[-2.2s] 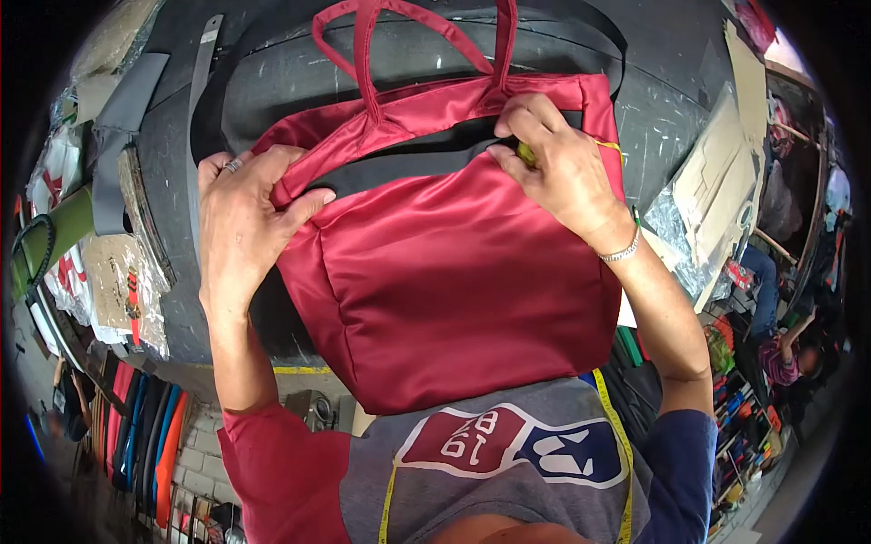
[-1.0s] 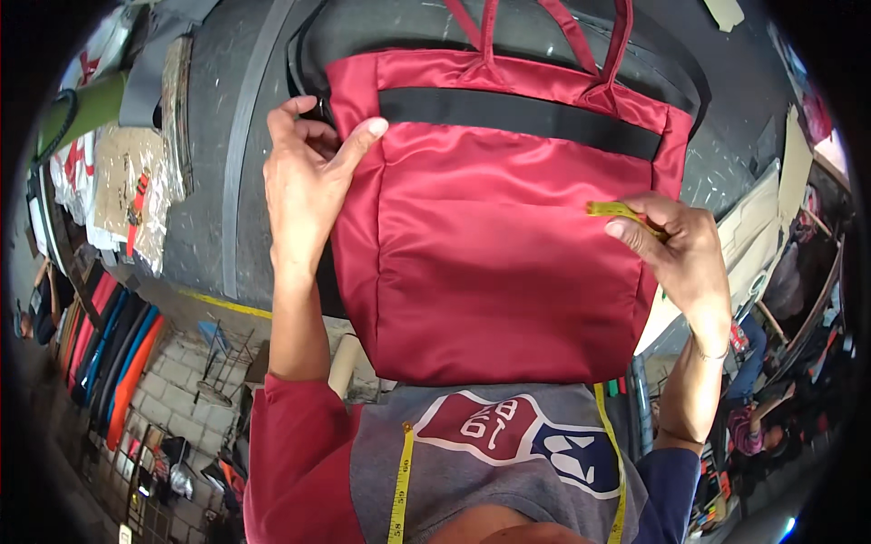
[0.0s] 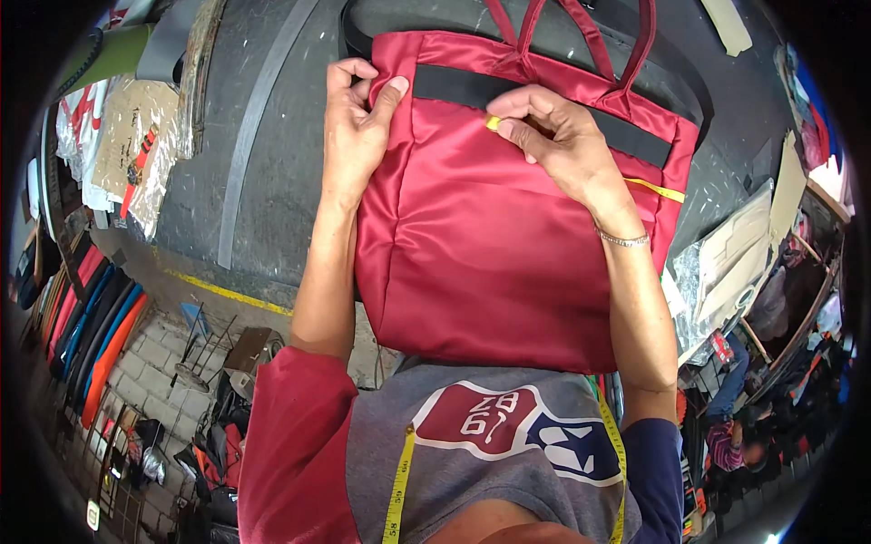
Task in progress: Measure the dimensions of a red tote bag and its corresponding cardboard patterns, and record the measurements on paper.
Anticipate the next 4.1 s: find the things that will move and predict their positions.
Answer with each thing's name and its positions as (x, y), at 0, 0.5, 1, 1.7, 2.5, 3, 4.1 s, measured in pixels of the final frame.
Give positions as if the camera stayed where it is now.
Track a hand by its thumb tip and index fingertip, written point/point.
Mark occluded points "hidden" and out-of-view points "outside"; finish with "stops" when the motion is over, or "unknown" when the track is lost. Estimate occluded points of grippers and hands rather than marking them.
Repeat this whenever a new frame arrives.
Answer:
red tote bag: (510, 218) (498, 212) (495, 209) (493, 208) (493, 209) (513, 204) (511, 210)
yellow measuring tape: (495, 124) (593, 151) (588, 148) (614, 162) (638, 183) (480, 84) (496, 94)
left hand: (404, 81)/(385, 74) (407, 83)/(405, 73) (416, 86)/(410, 69) (414, 83)/(407, 65) (420, 79)/(410, 62) (413, 76)/(403, 65) (411, 83)/(429, 76)
right hand: (504, 121)/(494, 110) (435, 82)/(441, 76) (436, 81)/(446, 80) (427, 78)/(440, 79) (434, 77)/(448, 80) (550, 96)/(557, 77) (559, 111)/(559, 102)

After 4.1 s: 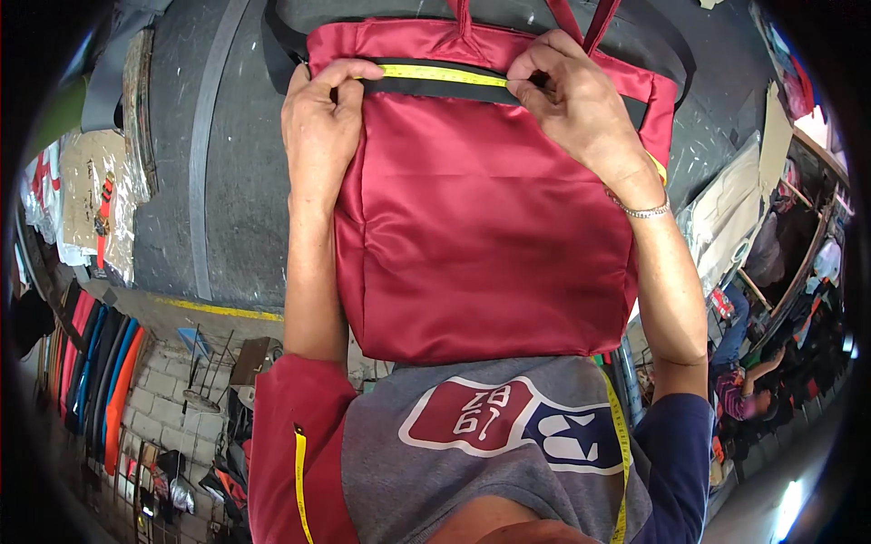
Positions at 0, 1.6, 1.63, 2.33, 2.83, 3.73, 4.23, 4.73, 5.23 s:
red tote bag: (483, 197) (497, 211) (508, 213) (513, 221) (527, 223) (514, 214) (509, 217) (505, 219) (498, 215)
yellow measuring tape: (449, 75) (566, 91) (578, 95) (577, 97) (605, 102) (603, 103) (602, 102) (599, 103) (589, 94)
left hand: (355, 79)/(374, 67) (585, 92)/(575, 68) (580, 98)/(570, 69) (581, 95)/(562, 74) (609, 101)/(615, 67) (576, 94)/(582, 56) (579, 95)/(582, 55) (575, 95)/(578, 55) (562, 77)/(576, 34)
right hand: (522, 84)/(521, 74) (595, 93)/(599, 90) (595, 94)/(599, 90) (591, 95)/(596, 91) (631, 107)/(631, 104) (635, 122)/(629, 102) (632, 115)/(635, 99) (632, 115)/(634, 98) (631, 109)/(632, 83)

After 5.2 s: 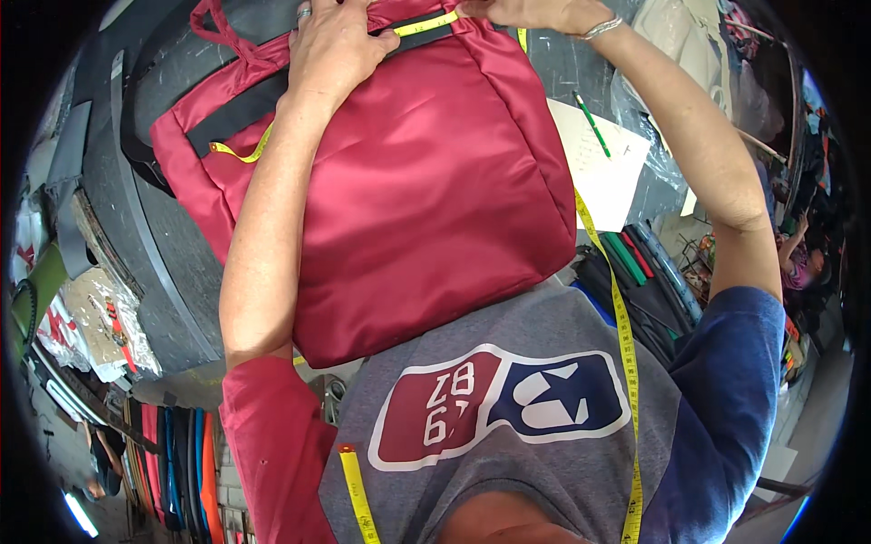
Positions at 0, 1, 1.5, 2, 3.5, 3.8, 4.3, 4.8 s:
red tote bag: (395, 184) (339, 139) (380, 163) (395, 177) (329, 204) stops
yellow measuring tape: (425, 24) (576, 285) (598, 262) (627, 309) (555, 164) (562, 158) (563, 155) (550, 151)
left hand: (389, 28)/outside outside (489, 217)/(516, 174) (450, 201)/(482, 163) (488, 182)/(478, 153) (493, 178)/(477, 145) (495, 170)/(464, 135) (498, 170)/(468, 136)
right hand: (476, 11)/outside (585, 301)/(582, 301) (597, 287)/(596, 282) (577, 272)/(576, 265) (616, 176)/(614, 176) (622, 173)/(623, 168) stops

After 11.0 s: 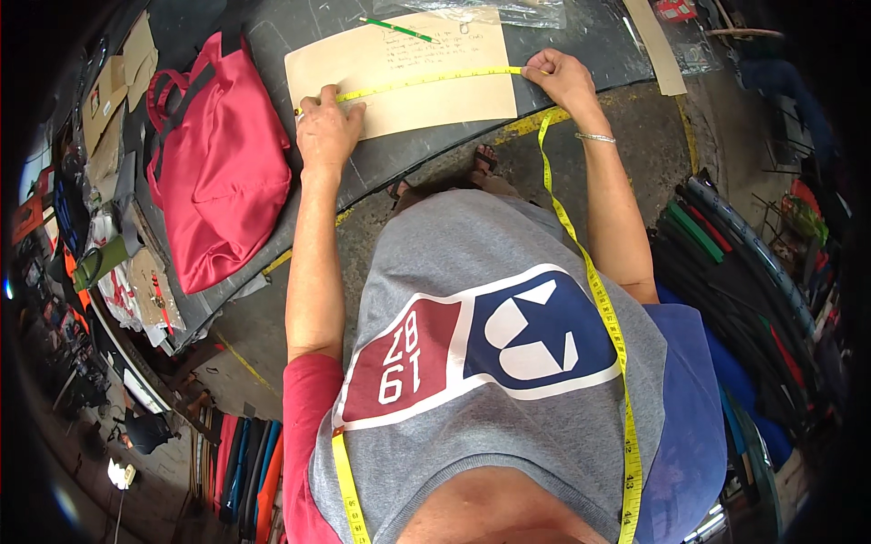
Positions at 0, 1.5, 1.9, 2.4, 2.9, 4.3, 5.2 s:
left hand: (365, 105)/(339, 91) (374, 124)/(370, 94) (377, 122)/(365, 93) (375, 124)/(357, 94) stops
right hand: (528, 71)/(537, 68) (542, 39)/(539, 43) (537, 67)/(541, 67) (528, 69)/(540, 68) (529, 70)/(542, 70) (527, 70)/(541, 67) (512, 61)/(513, 42)

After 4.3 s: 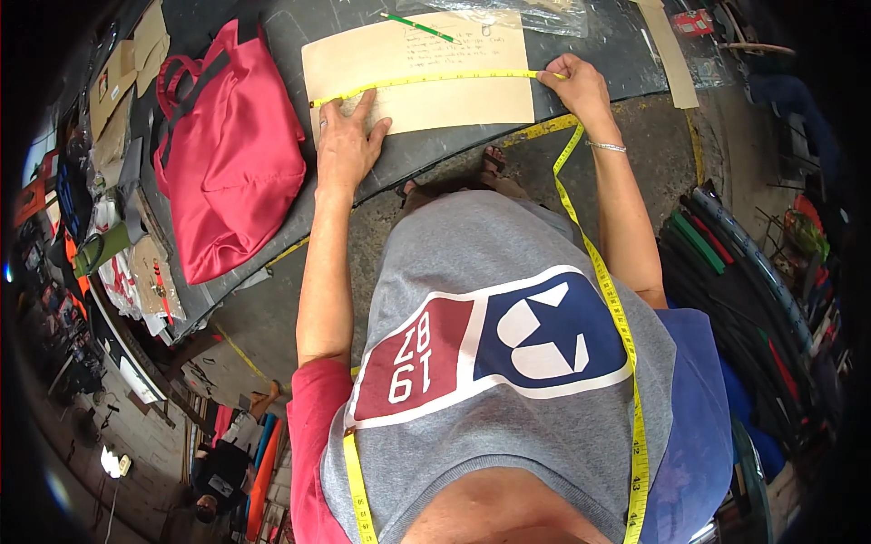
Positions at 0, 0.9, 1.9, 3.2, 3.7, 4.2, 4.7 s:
yellow measuring tape: (438, 76) (437, 76) (414, 79) (446, 81) (441, 77) (430, 79) (419, 83)
left hand: (391, 121)/(375, 91) (391, 120)/(372, 90) (393, 118)/(356, 93) (389, 121)/(369, 87) (391, 118)/(365, 79) (391, 120)/(386, 89) (385, 121)/(353, 78)
right hand: (544, 74)/(557, 72) (530, 66)/(532, 47) (427, 89)/(419, 65) (546, 81)/(548, 64) (538, 73)/(545, 66) (527, 67)/(527, 58) (503, 73)/(492, 61)

